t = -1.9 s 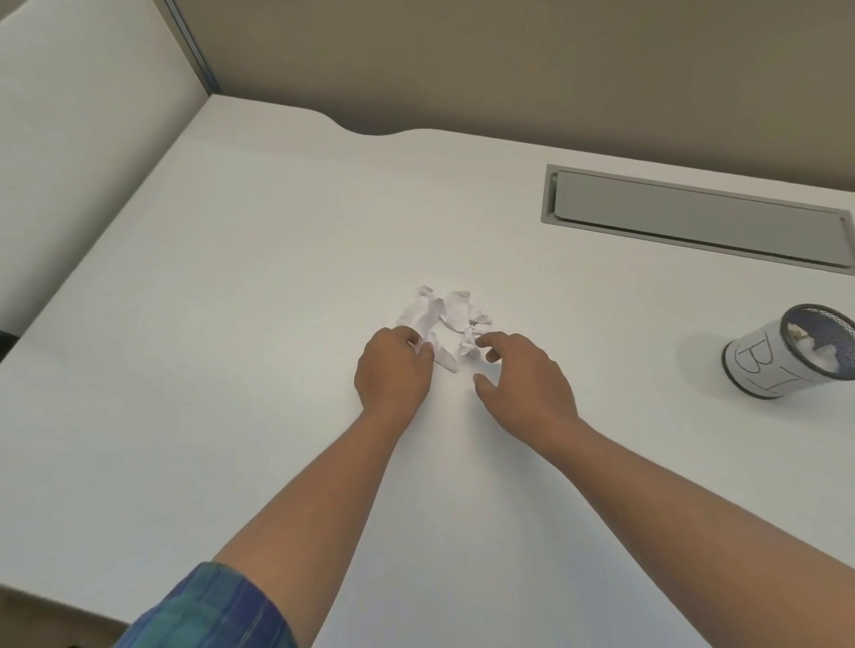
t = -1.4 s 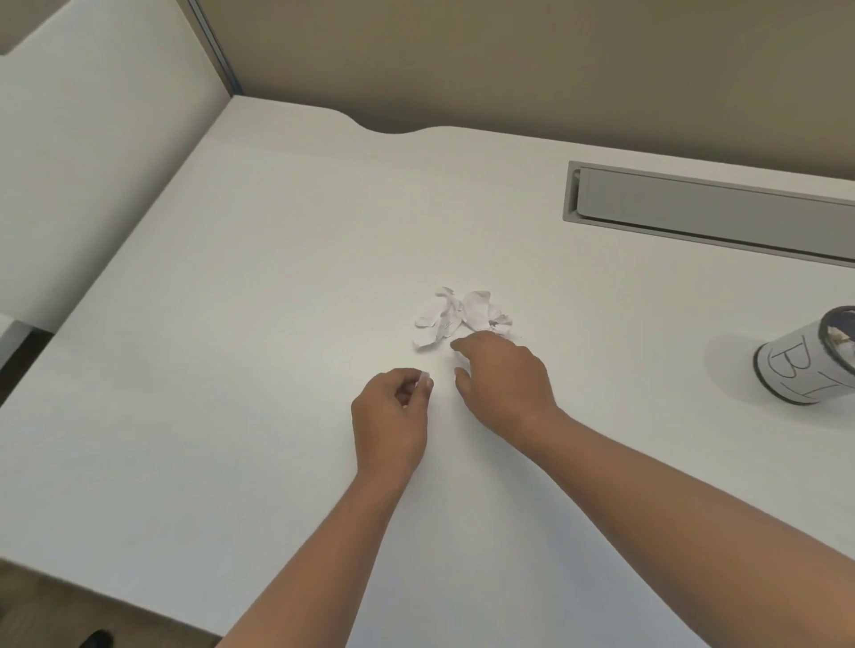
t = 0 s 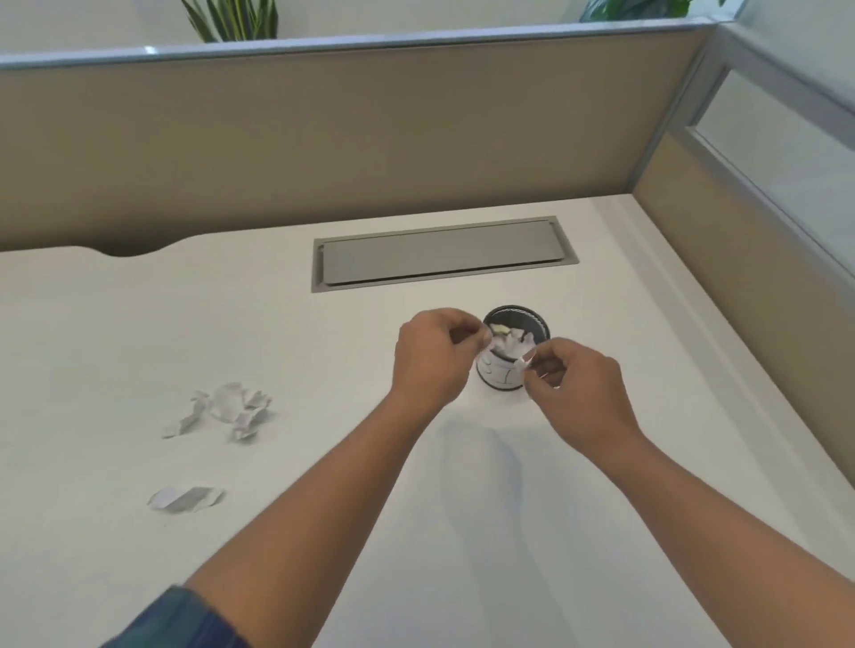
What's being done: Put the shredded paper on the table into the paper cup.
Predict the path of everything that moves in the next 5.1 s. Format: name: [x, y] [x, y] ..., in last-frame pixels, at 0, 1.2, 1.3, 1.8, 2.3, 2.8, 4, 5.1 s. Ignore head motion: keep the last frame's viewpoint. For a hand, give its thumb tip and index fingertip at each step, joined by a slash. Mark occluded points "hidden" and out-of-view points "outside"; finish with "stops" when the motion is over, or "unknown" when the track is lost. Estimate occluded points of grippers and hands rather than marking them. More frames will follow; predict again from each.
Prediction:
flat white paper strip: [184, 498] [184, 498] [184, 498] [184, 498] [184, 498] [184, 498] [298, 501] [520, 331]
twisted white paper strip: [187, 415] [187, 415] [187, 415] [187, 415] [187, 415] [187, 415] [215, 442] hidden
left hand: [486, 335]/[486, 337] [493, 327]/[486, 294] [492, 320]/[489, 294] [365, 426]/[354, 414] [187, 492]/[172, 481] [113, 473]/[102, 461] [230, 439]/[216, 441] [481, 321]/[494, 319]
right hand: [527, 373]/[525, 368] [513, 341]/[518, 333] [522, 338]/[516, 333] [499, 381]/[477, 382] [324, 513]/[309, 518] [183, 505]/[184, 470] [312, 502]/[302, 508] [541, 335]/[529, 333]

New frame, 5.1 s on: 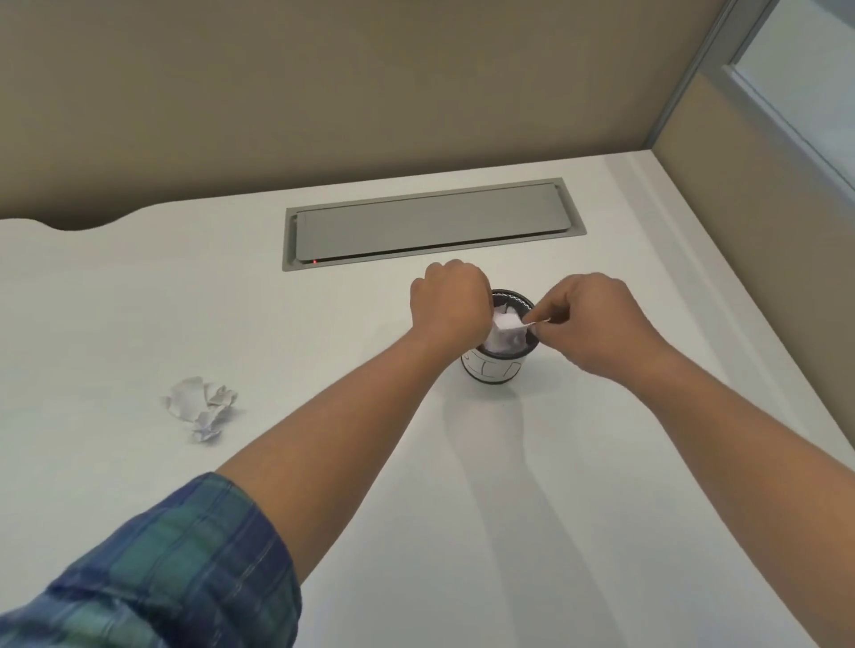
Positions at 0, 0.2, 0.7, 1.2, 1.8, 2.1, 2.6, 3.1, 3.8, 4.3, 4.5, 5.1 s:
flat white paper strip: [516, 325] [502, 331] [490, 320] hidden hidden hidden hidden hidden hidden hidden hidden hidden
crumpled white paper wad: [208, 424] [208, 424] [208, 424] [208, 424] [208, 424] [201, 429] [218, 437] [186, 480] [199, 477] [248, 483] [281, 478] [415, 429]
small folded white paper scrap: [223, 397] [223, 397] [223, 397] [223, 397] [223, 397] [223, 397] [223, 397] [222, 398] [302, 441] [285, 475] [286, 478] [450, 433]
left hand: [472, 308]/[487, 304] [464, 311]/[486, 307] [473, 308]/[489, 306] [388, 384]/[388, 377] [203, 466]/[197, 454] [198, 432]/[177, 423] [194, 448]/[185, 443] [161, 491]/[150, 496] [178, 493]/[160, 476] [223, 487]/[227, 484] [253, 472]/[272, 482] [412, 417]/[411, 413]
right hand: [540, 327]/[527, 325] [497, 337]/[509, 330] [494, 330]/[500, 338] [506, 342]/[506, 338] [358, 515]/[375, 458] [351, 511]/[370, 451] [340, 478]/[357, 436] [217, 405]/[212, 378] [294, 448]/[282, 449] [275, 476]/[257, 476] [266, 476]/[267, 477] [444, 436]/[434, 427]

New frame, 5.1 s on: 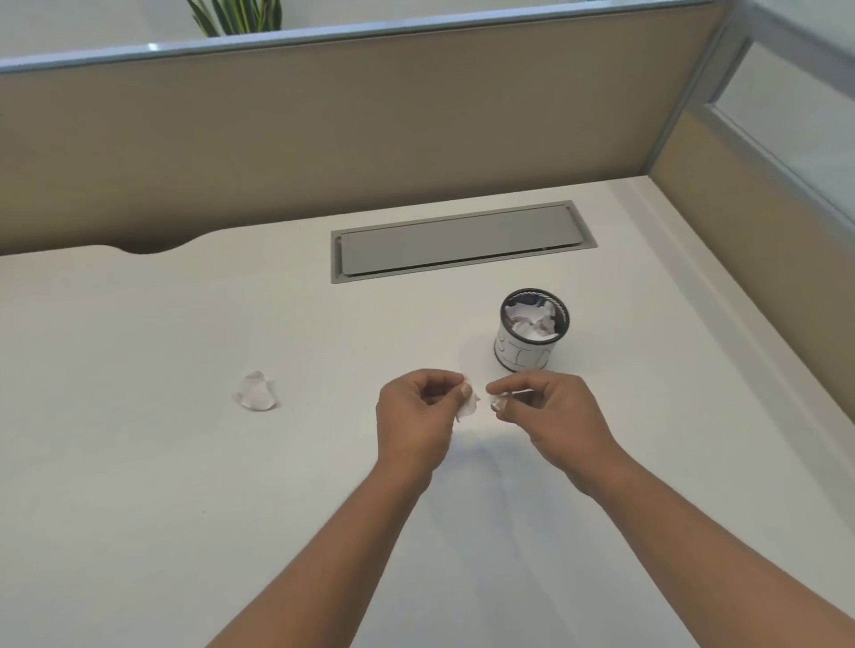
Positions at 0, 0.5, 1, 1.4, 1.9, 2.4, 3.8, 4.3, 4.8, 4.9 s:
crumpled white paper wad: [466, 404] [531, 306] [528, 317] hidden hidden hidden hidden hidden hidden hidden
small folded white paper scrap: [498, 402] [552, 315] [536, 322] hidden hidden hidden hidden hidden hidden hidden
rounded white paper piece: [255, 391] [255, 391] [255, 391] [255, 391] [255, 391] [255, 391] [392, 436] [465, 427] [517, 442] [530, 434]
left hand: [466, 389]/[466, 385] [521, 303]/[528, 291] [514, 310]/[516, 288] [510, 309]/[504, 277] [519, 311]/[500, 285] [347, 398]/[329, 386] [393, 410]/[375, 407] [460, 405]/[465, 418] [497, 432]/[508, 430] [492, 421]/[492, 411]
right hand: [495, 403]/[488, 393] [555, 318]/[551, 312] [541, 327]/[537, 327] [531, 324]/[545, 317] [549, 317]/[540, 310] [492, 404]/[478, 391] [377, 424]/[379, 425] [463, 424]/[463, 423] [514, 436]/[508, 430] [526, 432]/[519, 427]

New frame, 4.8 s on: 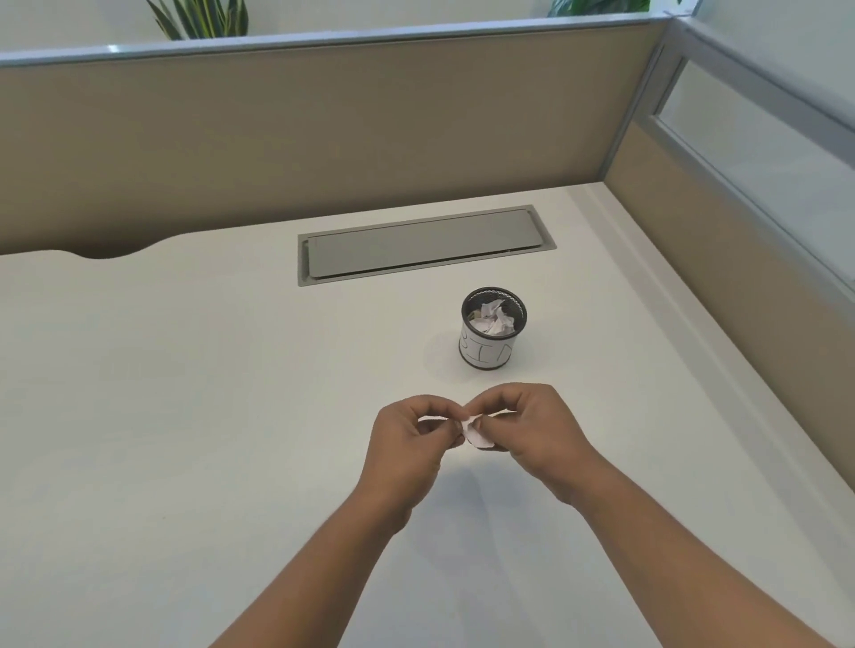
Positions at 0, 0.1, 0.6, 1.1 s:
rounded white paper piece: [477, 432] [489, 423] [502, 318] [483, 317]
left hand: [457, 422]/[466, 419] [452, 412]/[452, 401] [320, 456]/[295, 439] [319, 453]/[296, 436]
right hand: [473, 424]/[467, 419] [484, 420]/[478, 416] [503, 315]/[509, 324] [480, 314]/[487, 316]

